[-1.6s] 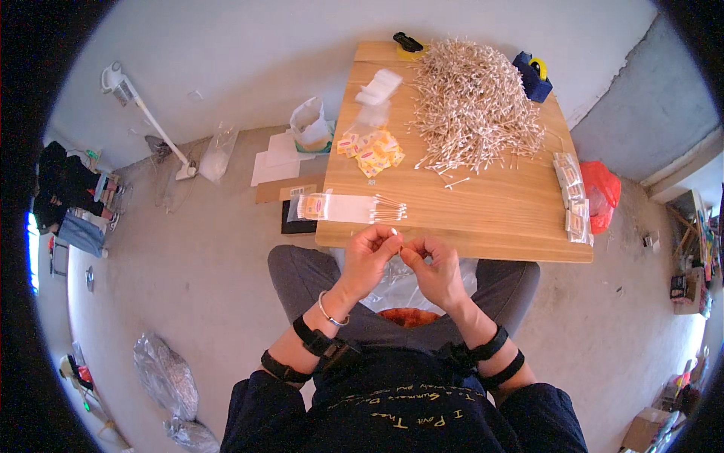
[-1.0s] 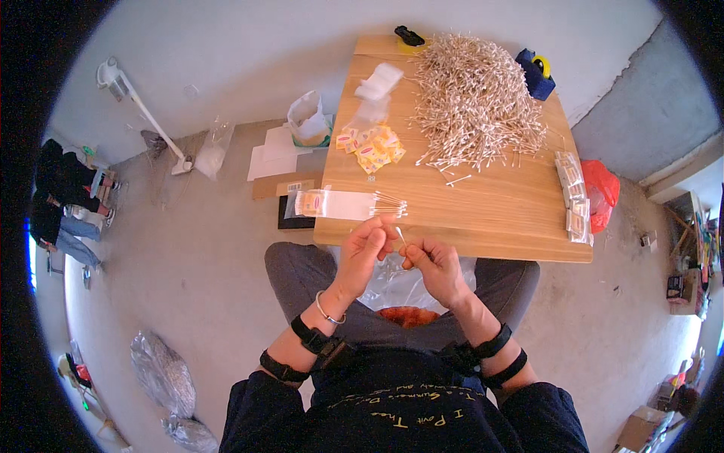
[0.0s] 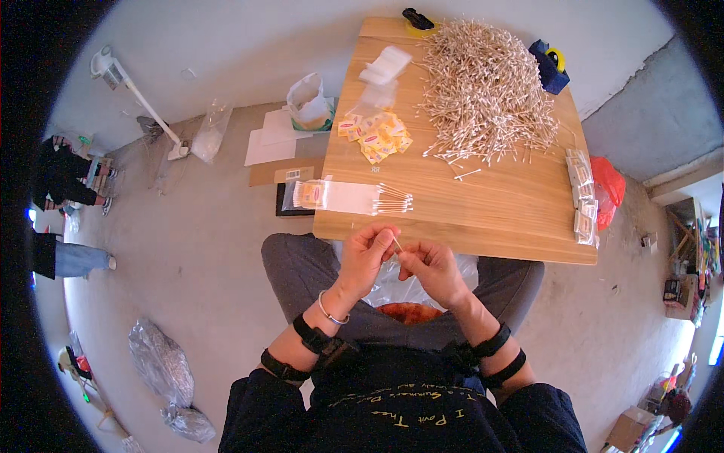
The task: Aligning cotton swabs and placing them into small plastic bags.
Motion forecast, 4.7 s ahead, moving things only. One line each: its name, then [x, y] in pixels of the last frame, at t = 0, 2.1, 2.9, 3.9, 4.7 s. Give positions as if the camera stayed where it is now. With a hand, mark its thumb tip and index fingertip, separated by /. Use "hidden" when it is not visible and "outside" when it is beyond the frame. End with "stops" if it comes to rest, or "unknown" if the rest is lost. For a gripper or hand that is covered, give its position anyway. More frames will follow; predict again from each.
bunch of cotton swabs: [393, 199] [384, 197] [388, 200] [378, 198] [374, 195]
single cotton swab: [468, 173] [468, 173] [426, 181] hidden hidden
left hand: [387, 231]/[397, 235] [352, 190]/[362, 177] [379, 201]/[377, 185] [359, 189]/[357, 172] [354, 190]/[359, 175]
right hand: [403, 250]/[397, 261] [403, 197]/[409, 181] [433, 194]/[433, 189] [395, 195]/[386, 186] [390, 189]/[389, 177]

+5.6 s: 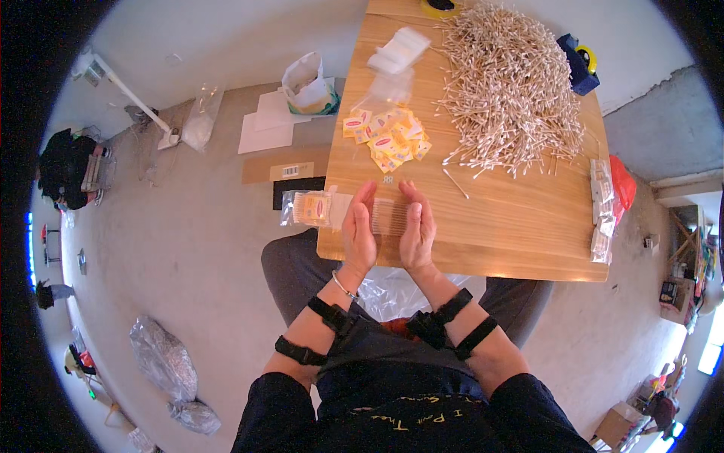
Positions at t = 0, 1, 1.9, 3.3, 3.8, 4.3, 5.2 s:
bunch of cotton swabs: [389, 216] [379, 215] [385, 212] [385, 208] [385, 209] [386, 208] [374, 218]
left hand: [357, 205]/[369, 184] [343, 197]/[361, 182] [394, 257]/[387, 225] [398, 241]/[384, 212] [388, 230]/[382, 207] [384, 229]/[379, 195] [360, 206]/[364, 183]
right hand: [415, 203]/[406, 185] [372, 249]/[399, 200] [385, 244]/[399, 199] [385, 235]/[398, 198] [384, 235]/[397, 198] [378, 240]/[397, 198] [366, 245]/[388, 206]

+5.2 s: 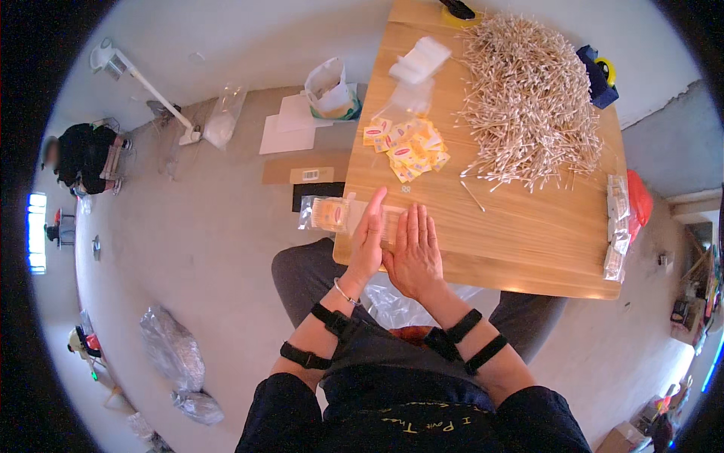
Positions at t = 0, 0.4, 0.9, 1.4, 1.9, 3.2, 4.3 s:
bunch of cotton swabs: [391, 225] [390, 225] [383, 223] [373, 221] [371, 221] hidden hidden
left hand: [378, 213]/[383, 191] [372, 207]/[380, 188] [362, 204]/[376, 186] [360, 209]/[372, 189] [350, 209]/[364, 190] [318, 196]/[329, 181] [303, 196]/[333, 177]
right hand: [382, 251]/[406, 214] [379, 252]/[405, 214] [375, 245]/[400, 211] [367, 240]/[391, 209] [365, 246]/[387, 212] [344, 238]/[368, 199] [336, 208]/[355, 178]

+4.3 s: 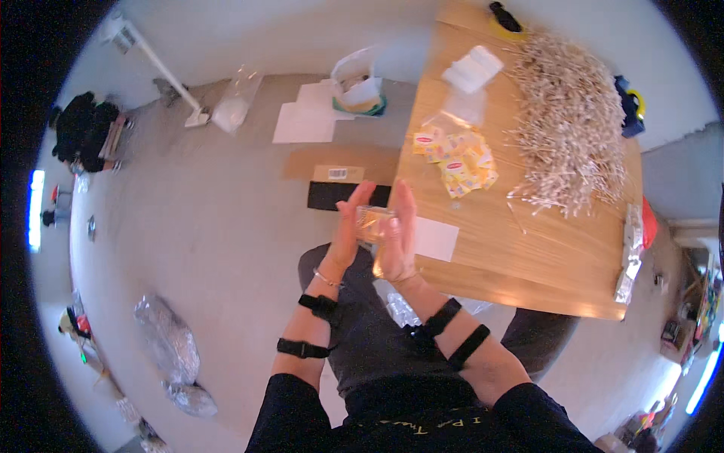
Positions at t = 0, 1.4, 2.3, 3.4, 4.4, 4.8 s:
bunch of cotton swabs: hidden [458, 235] [453, 238] [458, 240] [436, 234] [445, 239]
left hand: [336, 201]/[365, 181] [443, 242]/[452, 227] [450, 255]/[455, 238] [450, 245]/[448, 222] [418, 223]/[419, 203] [419, 223]/[418, 201]
right hand: [378, 219]/[395, 187] [470, 247]/[468, 228] [462, 264]/[458, 247] [474, 242]/[475, 236] [437, 249]/[457, 213] [453, 255]/[456, 246]

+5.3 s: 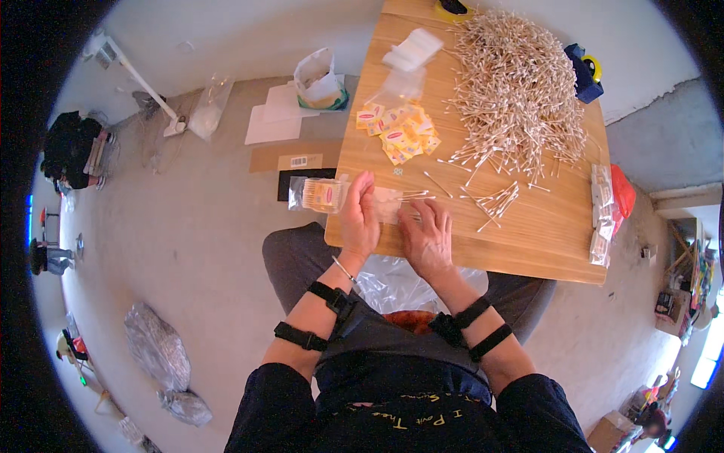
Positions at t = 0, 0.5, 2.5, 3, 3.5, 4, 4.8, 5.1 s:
bunch of cotton swabs: [396, 204] [394, 206] [390, 205] [394, 205] [394, 205] [393, 206] [416, 222] [416, 222]
single cotton swab: hidden hidden hidden hidden hidden hidden [420, 203] [438, 228]
right hand: [403, 229]/[402, 211] [398, 234]/[408, 199] [403, 209]/[401, 190] [413, 201]/[410, 181] [415, 209]/[413, 195] [406, 217]/[408, 212] [422, 218]/[423, 218] [439, 245]/[434, 246]

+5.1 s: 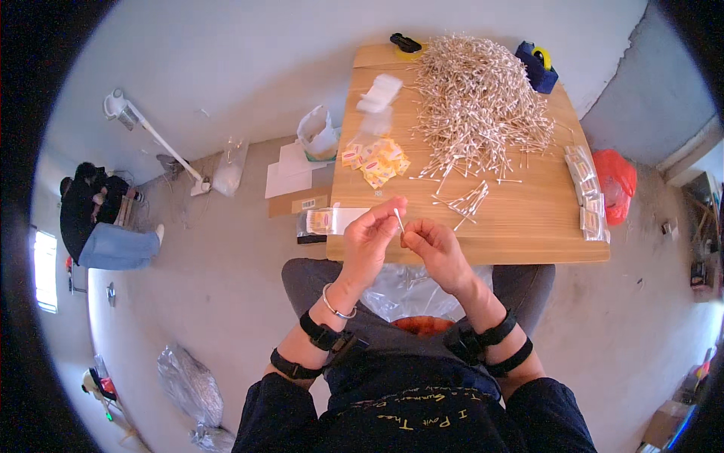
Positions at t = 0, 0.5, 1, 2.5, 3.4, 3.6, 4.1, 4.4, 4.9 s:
single cotton swab: [400, 223] [409, 242] [404, 244] hidden hidden hidden hidden hidden hidden
left hand: [395, 218]/[400, 204] [397, 229]/[407, 228] [389, 237]/[403, 228] [387, 234]/[380, 208] [393, 237]/[382, 209] [393, 236]/[380, 207] [392, 234]/[382, 211] [392, 234]/[387, 215] [392, 233]/[382, 208]
right hand: [405, 237]/[402, 239] [412, 257]/[410, 256] [409, 255]/[403, 258] [411, 234]/[416, 215] [411, 212]/[413, 207] [406, 216]/[402, 208] [427, 217]/[427, 207] [417, 220]/[421, 216] [420, 216]/[420, 210]

